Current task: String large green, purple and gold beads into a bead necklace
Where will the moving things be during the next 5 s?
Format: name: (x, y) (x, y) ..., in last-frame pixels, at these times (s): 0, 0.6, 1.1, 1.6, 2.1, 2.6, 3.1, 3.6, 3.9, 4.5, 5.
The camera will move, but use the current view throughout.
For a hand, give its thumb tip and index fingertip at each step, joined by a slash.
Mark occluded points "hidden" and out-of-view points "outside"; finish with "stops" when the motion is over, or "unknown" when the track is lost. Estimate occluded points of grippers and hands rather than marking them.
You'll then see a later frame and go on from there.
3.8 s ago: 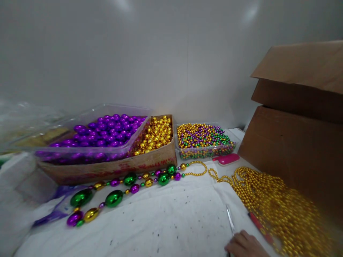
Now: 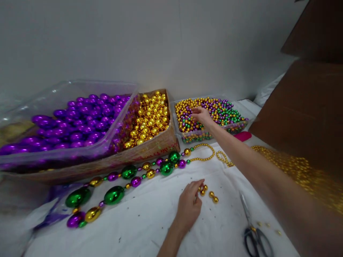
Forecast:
left hand: (195, 201)/(204, 183) (196, 154)/(201, 153) (203, 120)/(205, 120) (211, 121)/(210, 118) (212, 122)/(210, 121) (212, 122)/(210, 121) (212, 122)/(210, 121) (213, 122)/(211, 120) (214, 117)/(213, 115) (225, 119)/(225, 118) (204, 113)/(205, 112)
right hand: (191, 111)/(191, 111) (212, 115)/(212, 114) (225, 111)/(225, 110) (225, 110)/(225, 108) (222, 107)/(221, 107) (228, 102)/(224, 104) (227, 103)/(223, 105) (234, 100)/(230, 102) (232, 99)/(226, 104) (226, 105)/(219, 111) (231, 104)/(222, 107)

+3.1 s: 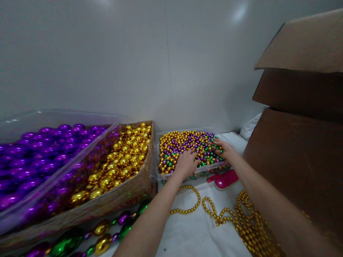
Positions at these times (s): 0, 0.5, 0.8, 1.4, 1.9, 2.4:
handful of small green beads: (219, 148) (223, 146) (219, 146) (215, 149) (212, 153) (222, 153)
left hand: (199, 160)/(198, 157) (200, 159)/(198, 156) (201, 155)/(200, 152) (212, 158)/(212, 157) (190, 150)/(191, 148) (187, 156)/(189, 156)
right hand: (215, 138)/(211, 139) (221, 136)/(217, 137) (219, 135)/(213, 139) (213, 142)/(205, 149) (218, 141)/(208, 144) (223, 140)/(216, 143)

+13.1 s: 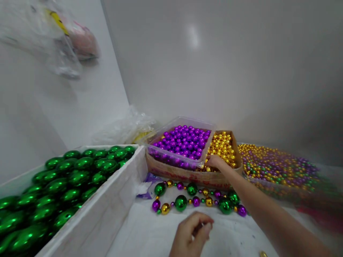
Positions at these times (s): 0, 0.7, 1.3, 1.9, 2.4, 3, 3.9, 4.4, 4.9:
handful of large purple beads: hidden hidden hidden (192, 140) (201, 176) (249, 255) outside outside outside
handful of large gold beads: hidden hidden hidden (217, 157) (270, 185) outside (290, 255) (283, 253) (283, 253)
single large gold bead: hidden hidden hidden hidden hidden hidden hidden (209, 164) (285, 195)
right hand: (202, 161)/(202, 159) (204, 163)/(204, 161) (205, 162)/(205, 161) (209, 154)/(209, 154) (253, 175)/(245, 170) (315, 230)/(291, 224) (268, 223)/(265, 216) (204, 162)/(205, 163) (289, 195)/(281, 188)

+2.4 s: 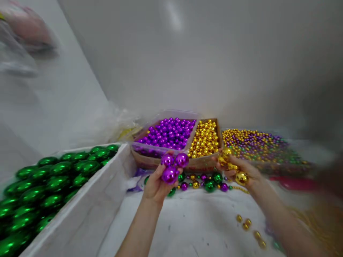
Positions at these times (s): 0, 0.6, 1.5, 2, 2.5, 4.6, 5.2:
handful of large purple beads: (173, 166) (223, 223) (234, 229) (228, 231) stops
handful of large gold beads: (230, 165) (269, 209) (256, 216) (267, 229) stops
single large gold bead: hidden hidden hidden (192, 154) (252, 171) hidden hidden
left hand: (170, 165)/(173, 153) (229, 233)/(232, 218) (247, 253)/(236, 218) (182, 154)/(184, 152) (169, 147)/(170, 147) outside outside
right hand: (226, 158)/(221, 155) (275, 195)/(259, 194) (242, 196)/(241, 191) (187, 152)/(189, 153) (254, 171)/(249, 166) outside (58, 196)/(72, 177)

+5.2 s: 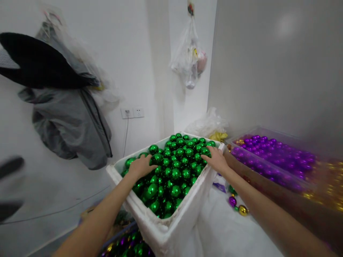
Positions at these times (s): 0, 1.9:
handful of large green beads: (152, 163) outside
handful of large green beads: (206, 152) outside
left hand: (157, 165)/(151, 158) outside/(287, 253)
right hand: (203, 155)/(206, 147) outside

